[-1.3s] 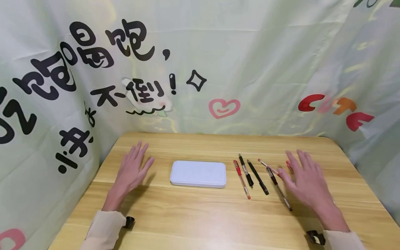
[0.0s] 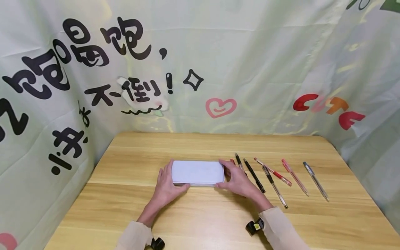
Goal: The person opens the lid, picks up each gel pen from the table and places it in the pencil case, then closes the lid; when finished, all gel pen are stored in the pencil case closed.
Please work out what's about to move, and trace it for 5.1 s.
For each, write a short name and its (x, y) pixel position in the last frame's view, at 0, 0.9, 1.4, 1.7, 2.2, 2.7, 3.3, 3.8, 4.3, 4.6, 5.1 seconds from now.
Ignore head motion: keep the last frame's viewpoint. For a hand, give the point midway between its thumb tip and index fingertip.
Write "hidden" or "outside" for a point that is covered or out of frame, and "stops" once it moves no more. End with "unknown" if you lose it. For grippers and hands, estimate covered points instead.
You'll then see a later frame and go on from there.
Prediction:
right hand: (220, 173) (220, 175) (218, 174) (219, 173) (223, 160) (227, 154) (227, 155) (225, 156) (226, 157) (239, 155) (273, 154)

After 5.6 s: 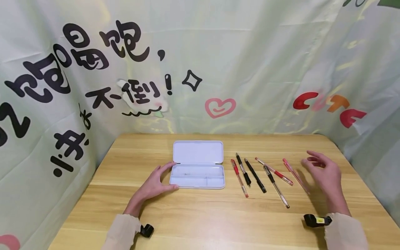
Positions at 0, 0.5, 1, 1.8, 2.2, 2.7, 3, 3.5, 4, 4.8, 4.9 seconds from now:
clear pen with blue cap: (317, 179) (316, 177) (311, 173) (270, 164) (244, 165) (221, 164) (208, 165) (196, 170) (197, 174) stops
right hand: (310, 157) (318, 171) (314, 170) (271, 162) (245, 165) (222, 166) (208, 167) (198, 171) (198, 173) (235, 158) (246, 156)

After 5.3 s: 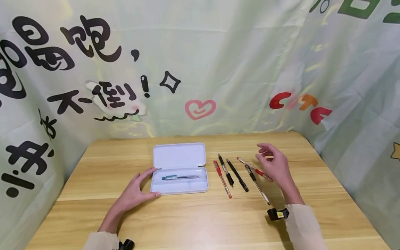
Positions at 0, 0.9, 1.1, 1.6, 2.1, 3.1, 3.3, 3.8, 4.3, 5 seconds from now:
pink gel pen: (275, 172) (274, 169) (270, 165) (246, 162) (208, 162) (182, 175) stops
right hand: (261, 151) (273, 165) (269, 160) (245, 158) (210, 162) (184, 174) (186, 171) (219, 154) (257, 153) (261, 171)

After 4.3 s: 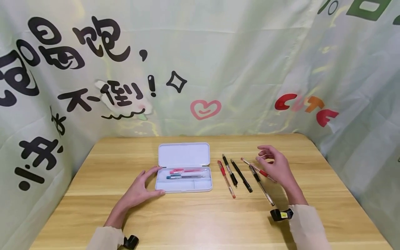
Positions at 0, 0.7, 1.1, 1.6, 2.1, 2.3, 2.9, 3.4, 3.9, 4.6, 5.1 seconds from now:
clear pen with red grip: (258, 170) (258, 169) (257, 162) (238, 158) (220, 161) (213, 161) (193, 169) (191, 172) stops
right hand: (261, 154) (264, 172) (263, 166) (244, 160) (226, 162) (219, 163) (199, 169) (196, 172) (211, 163) (254, 162) (257, 174)

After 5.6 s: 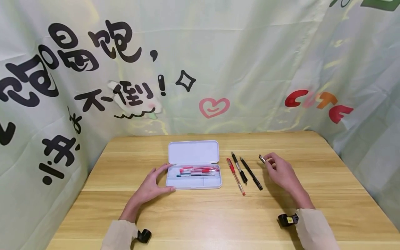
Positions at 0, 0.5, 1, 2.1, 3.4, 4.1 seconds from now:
clear pen with black cap: (270, 169) (260, 163) (238, 165) (199, 170) stops
right hand: (268, 161) (257, 160) (237, 164) (200, 171) (245, 161) (257, 172)

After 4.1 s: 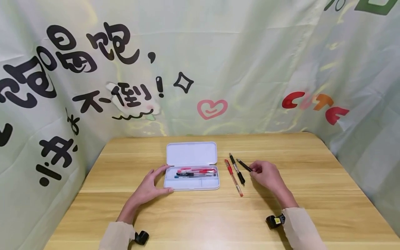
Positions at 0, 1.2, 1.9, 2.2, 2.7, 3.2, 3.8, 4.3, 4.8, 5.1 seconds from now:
solid black gel pen: (251, 169) (217, 161) (197, 169) stops
black and clear retractable pen: (237, 169) (237, 169) (237, 169) (237, 169) (237, 169) (237, 169) (238, 168) (233, 164) (218, 165) (205, 168)
right hand: (254, 173) (222, 163) (200, 169) (200, 168) (222, 158) (239, 160) (241, 168) (237, 164) (221, 167) (209, 170)

